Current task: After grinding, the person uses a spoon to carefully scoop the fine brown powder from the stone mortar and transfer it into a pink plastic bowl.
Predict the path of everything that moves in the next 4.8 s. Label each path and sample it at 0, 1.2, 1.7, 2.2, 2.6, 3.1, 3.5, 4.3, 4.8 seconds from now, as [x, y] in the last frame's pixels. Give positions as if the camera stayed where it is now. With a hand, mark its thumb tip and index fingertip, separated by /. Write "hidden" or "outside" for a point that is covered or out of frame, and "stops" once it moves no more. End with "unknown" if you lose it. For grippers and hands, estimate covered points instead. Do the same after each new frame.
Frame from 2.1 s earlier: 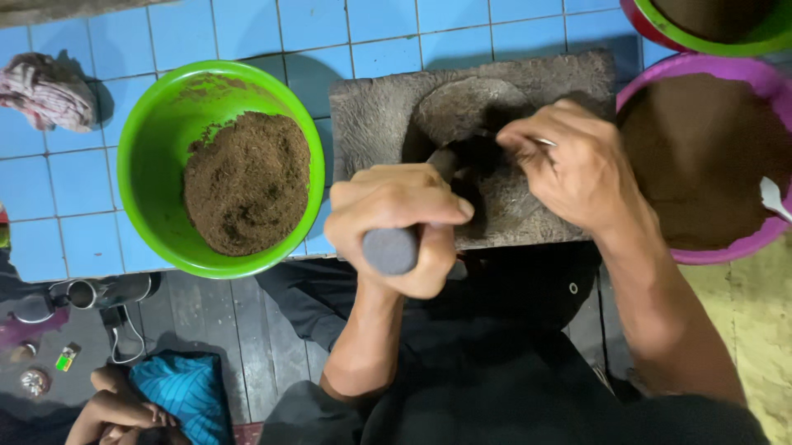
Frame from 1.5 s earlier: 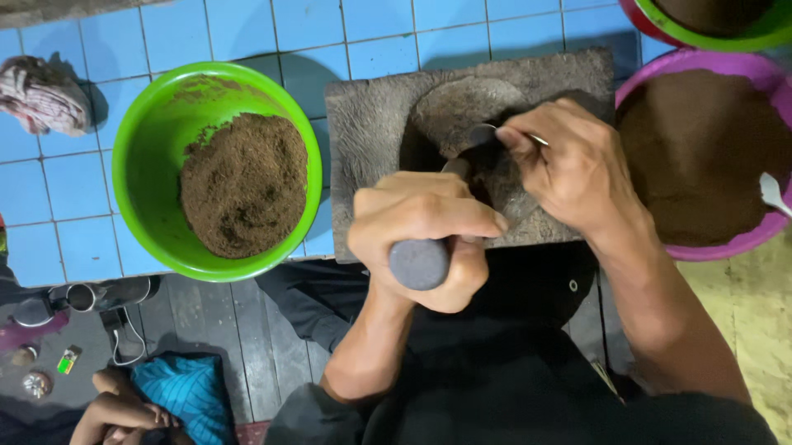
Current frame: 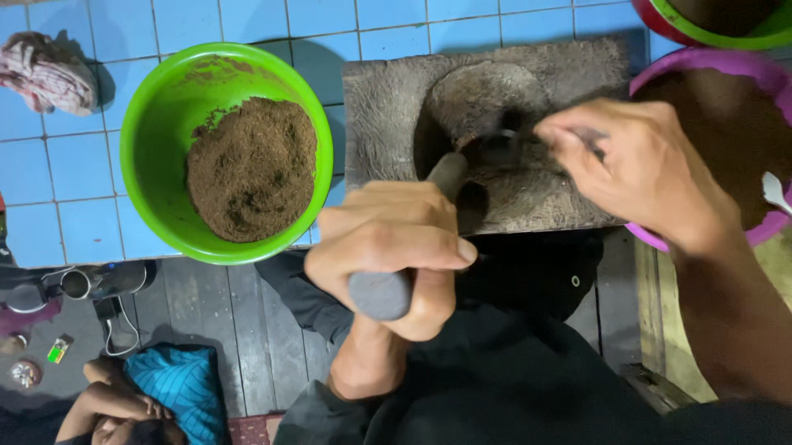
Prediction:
dark grey pestle: [423, 210] [405, 231] [405, 233] [413, 230] [441, 224] [448, 218] [447, 214] [489, 159] [488, 144]
metal spoon: [538, 141] [503, 156] [512, 132] [514, 149] [512, 134] [525, 137] [507, 152] [562, 118] [569, 108]
left hand: [452, 238]/[469, 262] [419, 294]/[443, 317] [412, 306]/[433, 321] [418, 301]/[438, 317] [446, 294]/[458, 313] [458, 285]/[468, 307] [460, 264]/[470, 289] [504, 170]/[530, 184] [502, 153]/[528, 169]
right hand: [551, 151]/[537, 139] [515, 156]/[523, 167] [516, 140]/[506, 134] [520, 167]/[511, 155] [507, 143]/[502, 138] [524, 151]/[517, 146] [513, 170]/[503, 157] [575, 120]/[564, 121] [591, 115]/[568, 115]

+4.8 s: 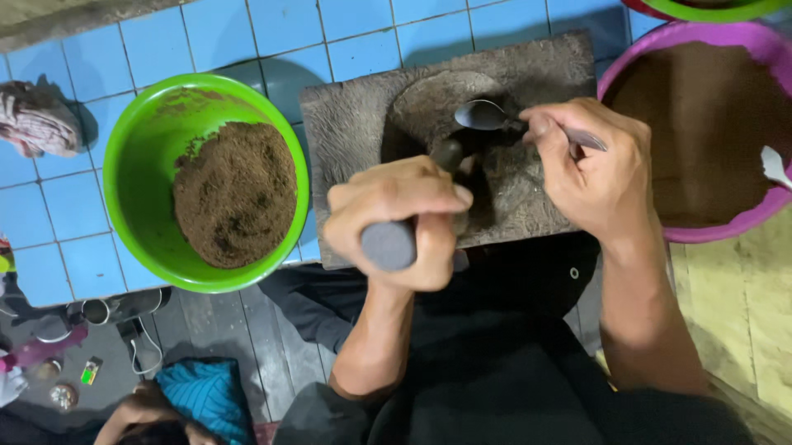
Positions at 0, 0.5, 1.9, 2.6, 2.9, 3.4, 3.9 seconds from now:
dark grey pestle: [424, 188] [356, 286] [299, 314] [378, 247] [421, 217] [426, 194] [433, 206]
metal spoon: [526, 125] [486, 142] [485, 148] [511, 147] [522, 140] [529, 135] [532, 130]
left hand: [441, 194]/[466, 211] [375, 355]/[412, 344] [303, 400]/[374, 378] [396, 265]/[426, 296] [449, 221]/[478, 235] [445, 193]/[470, 206] [470, 227]/[495, 243]
right hand: [548, 130]/[526, 131] [481, 169]/[479, 154] [490, 153]/[480, 142] [527, 148]/[511, 144] [535, 138]/[521, 136] [542, 127]/[528, 128] [540, 122]/[530, 122]

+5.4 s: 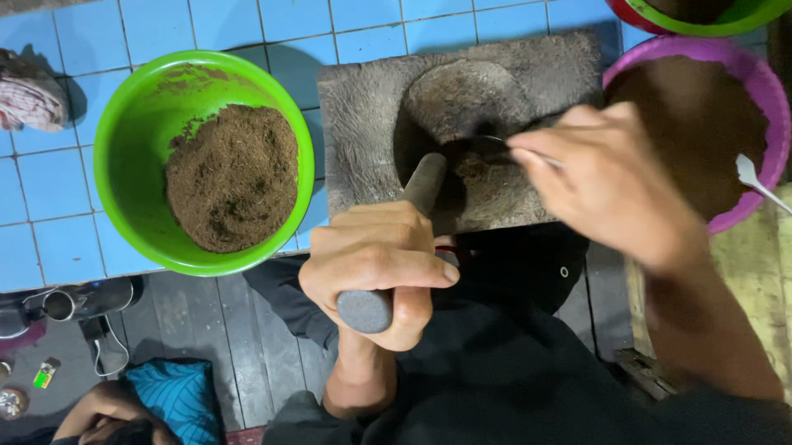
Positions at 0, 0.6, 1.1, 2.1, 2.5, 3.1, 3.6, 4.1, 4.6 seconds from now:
dark grey pestle: [406, 220] [409, 216] [404, 218] [385, 245] [403, 233] [456, 157] [486, 140] [475, 133] [482, 148]
metal spoon: [514, 147] [505, 144] [503, 114] [494, 143] [508, 148] [519, 126] [523, 119] stops
left hand: [426, 267]/[448, 287] [437, 253]/[460, 275] [414, 275]/[435, 284] [385, 334]/[411, 321] [405, 305]/[426, 299] [481, 166]/[505, 185] [524, 159]/[563, 175] [513, 150]/[548, 161] [534, 174]/[566, 188]
right hand: [520, 169]/[513, 163] [511, 156]/[495, 149] [510, 122]/[496, 131] [499, 152]/[500, 152] [514, 148]/[516, 157] [532, 132]/[518, 124] [537, 127]/[522, 132] stops

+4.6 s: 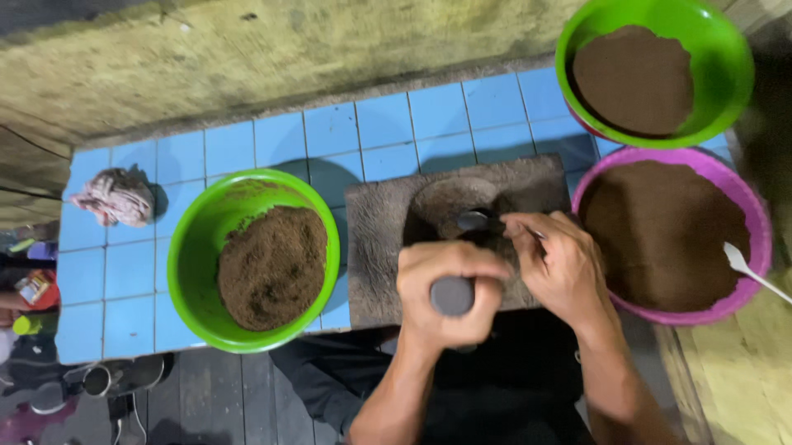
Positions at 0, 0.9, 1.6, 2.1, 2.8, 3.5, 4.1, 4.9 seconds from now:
dark grey pestle: [454, 257] [408, 305] [401, 314] [393, 322] [391, 311] [386, 313] [384, 308] [351, 271]
metal spoon: [502, 225] [466, 255] [476, 240] [499, 239] [482, 268] [490, 219] [514, 206] [558, 256]
left hand: [494, 275]/[513, 286] [414, 321]/[427, 339] [415, 344]/[433, 362] [385, 399]/[402, 392] [368, 381]/[380, 380] [365, 384]/[384, 379] [338, 384]/[354, 381] [246, 259]/[227, 254]
right hand: [514, 232]/[506, 236] [473, 274]/[464, 262] [496, 250]/[477, 240] [508, 241]/[499, 234] [494, 283]/[483, 270] [499, 227]/[495, 221] [524, 208]/[509, 209] [579, 248]/[576, 247]

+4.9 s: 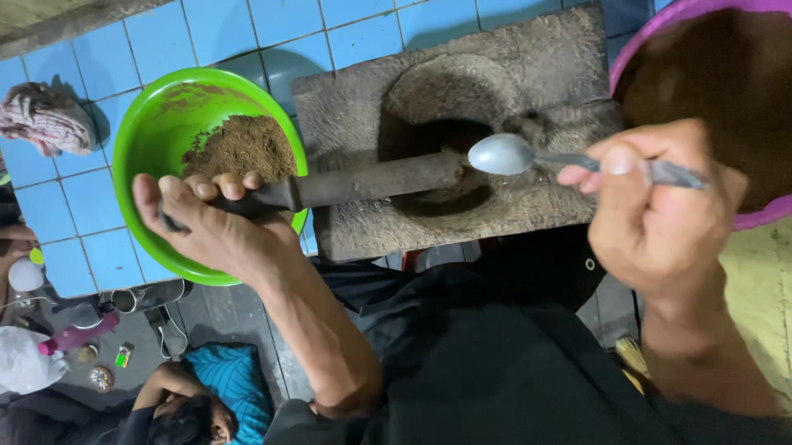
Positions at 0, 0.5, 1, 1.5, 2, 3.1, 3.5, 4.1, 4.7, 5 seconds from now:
dark grey pestle: [312, 192] [275, 135] [358, 95] [284, 145] [299, 150] [331, 148] [336, 147] [321, 147] stops
metal spoon: [579, 162] [551, 171] [545, 190] [522, 166] [395, 166] [632, 152] [625, 166] [571, 165] [580, 171] [594, 177]
left hand: [163, 192]/[142, 186] [101, 64]/[92, 60] [173, 93]/[164, 100] [182, 102]/[162, 114] [179, 118]/[170, 122] [420, 181]/[397, 128] [422, 178]/[398, 127] [409, 173]/[383, 125] stops
right hand: [613, 150]/[608, 147] [592, 164]/[581, 165] [602, 192]/[574, 186] [541, 140]/[515, 146] [390, 190]/[388, 156] [684, 164]/[610, 139] [653, 190]/[638, 150] [600, 218]/[602, 169] [600, 198]/[593, 168] [610, 198]/[604, 170]

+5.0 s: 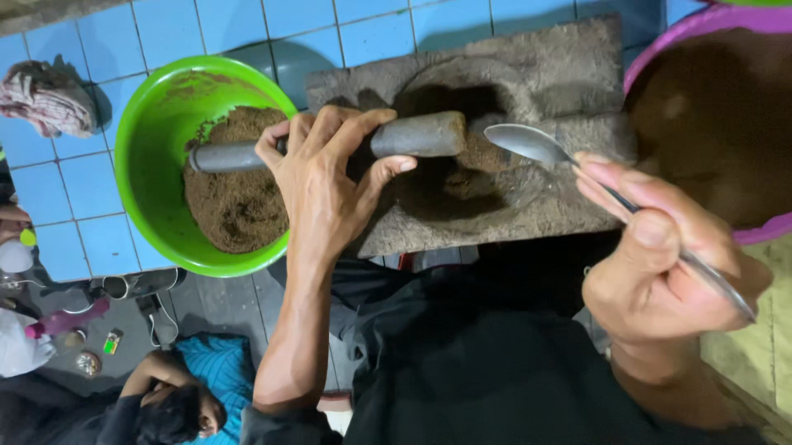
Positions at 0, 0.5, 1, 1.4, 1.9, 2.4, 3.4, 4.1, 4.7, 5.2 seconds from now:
dark grey pestle: [330, 145] [330, 150] [327, 149] [332, 149] [338, 149] [331, 154] [331, 153] [315, 158] [331, 149] [328, 153]
metal spoon: [606, 189] [604, 183] [555, 172] [552, 185] [558, 180] [590, 186] [544, 164] [499, 147] [479, 175] [479, 177]
left hand: [418, 173]/[392, 125] [421, 171]/[392, 124] [422, 172]/[396, 125] [423, 173]/[396, 126] [425, 180]/[399, 130] [425, 173]/[394, 127] [421, 180]/[395, 132] [405, 165]/[391, 124] [413, 157]/[397, 118] [398, 169]/[391, 120]
right hand: [621, 211]/[617, 183] [635, 212]/[628, 172] [581, 214]/[579, 181] [580, 219]/[570, 192] [551, 199]/[554, 186] [616, 189]/[622, 149] [570, 169]/[576, 127] [496, 162]/[493, 146] [483, 199]/[455, 182] [477, 202]/[448, 186]

